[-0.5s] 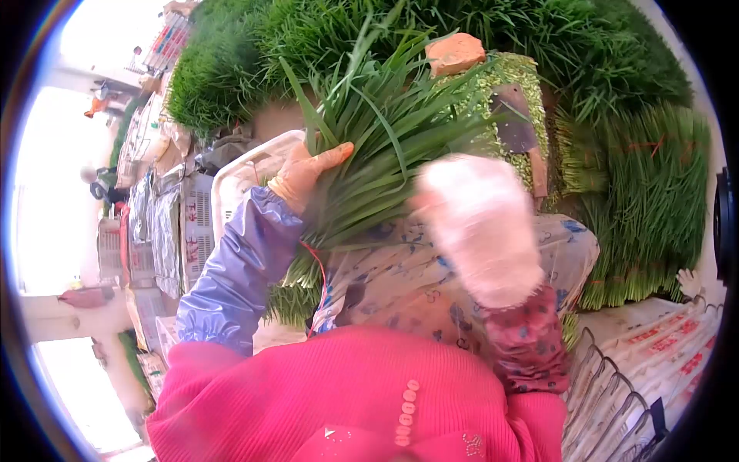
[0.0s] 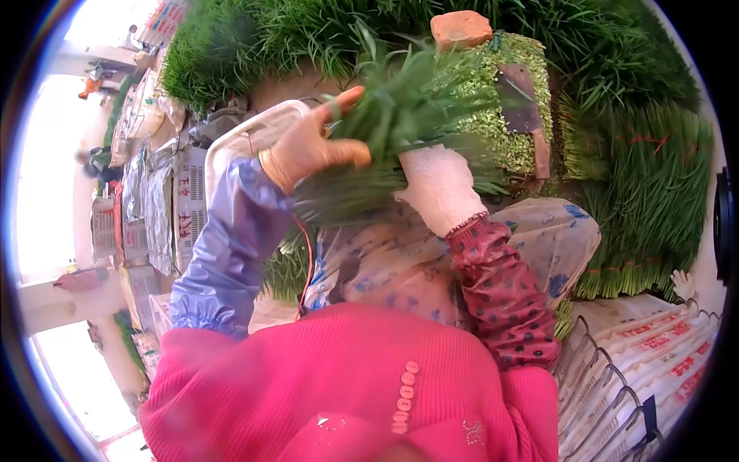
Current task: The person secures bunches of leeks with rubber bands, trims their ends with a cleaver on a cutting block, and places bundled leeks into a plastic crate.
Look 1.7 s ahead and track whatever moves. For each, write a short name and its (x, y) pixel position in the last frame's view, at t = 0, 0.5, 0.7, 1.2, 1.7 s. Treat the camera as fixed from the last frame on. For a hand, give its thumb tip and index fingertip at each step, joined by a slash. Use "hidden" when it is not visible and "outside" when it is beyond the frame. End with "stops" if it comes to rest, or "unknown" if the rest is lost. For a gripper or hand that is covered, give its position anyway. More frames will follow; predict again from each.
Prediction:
leek bunch with red rubber band: (367, 167) (343, 194) (335, 198) (344, 187) (333, 153)
left hand: (367, 161)/(359, 96) (386, 238)/(416, 184) (357, 278)/(369, 257) (311, 228)/(316, 175) (343, 168)/(337, 119)
right hand: (399, 193)/(401, 165) (453, 188)/(440, 121) (406, 215)/(399, 142) (408, 235)/(417, 191) (444, 230)/(451, 200)

